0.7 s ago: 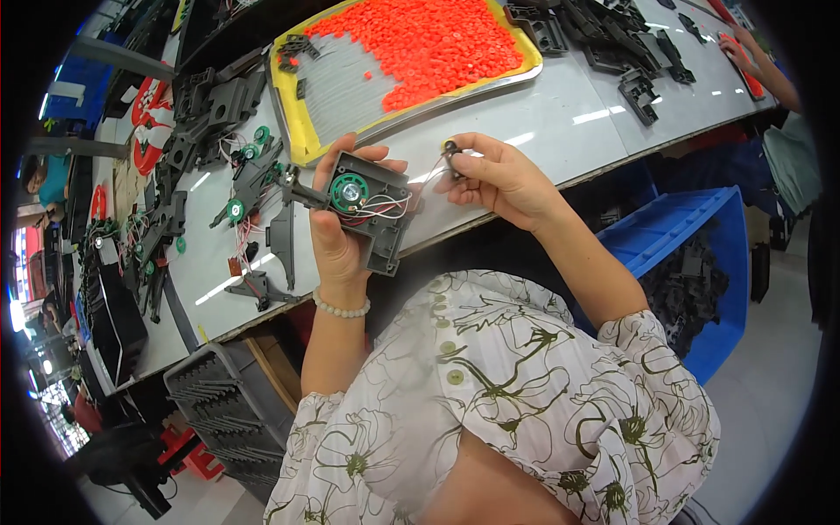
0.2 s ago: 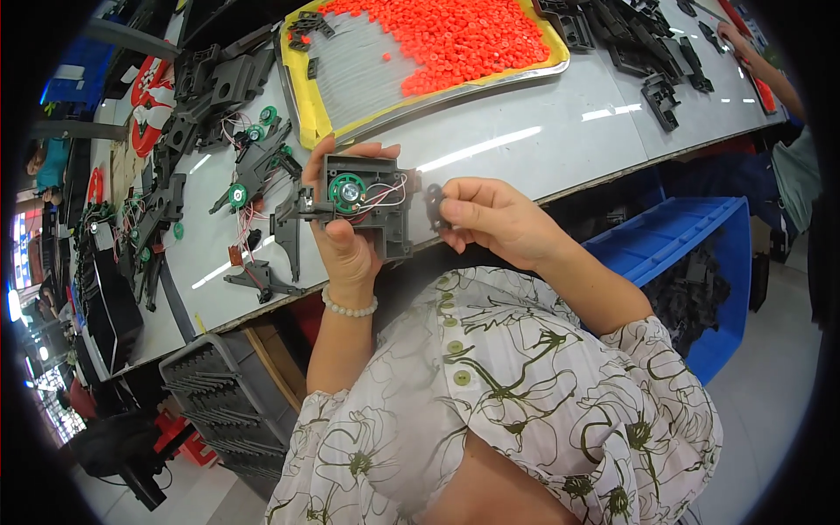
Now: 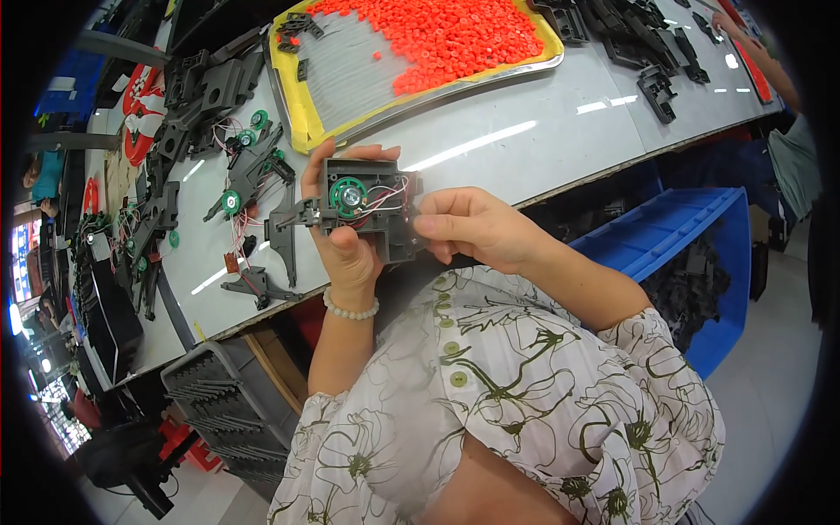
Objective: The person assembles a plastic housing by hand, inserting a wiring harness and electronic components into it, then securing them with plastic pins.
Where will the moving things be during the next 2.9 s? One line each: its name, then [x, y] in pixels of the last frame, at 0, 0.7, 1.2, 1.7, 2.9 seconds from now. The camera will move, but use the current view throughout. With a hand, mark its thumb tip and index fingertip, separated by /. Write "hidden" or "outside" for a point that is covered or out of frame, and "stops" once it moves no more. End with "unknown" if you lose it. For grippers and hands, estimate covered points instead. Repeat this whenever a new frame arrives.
left hand: [343, 240]/[330, 139] [380, 240]/[335, 150] [347, 237]/[329, 156] [329, 230]/[331, 145] [342, 187]/[348, 146]
right hand: [419, 218]/[428, 233] [410, 212]/[423, 230] [409, 214]/[385, 209] [409, 214]/[391, 208] [411, 206]/[395, 180]

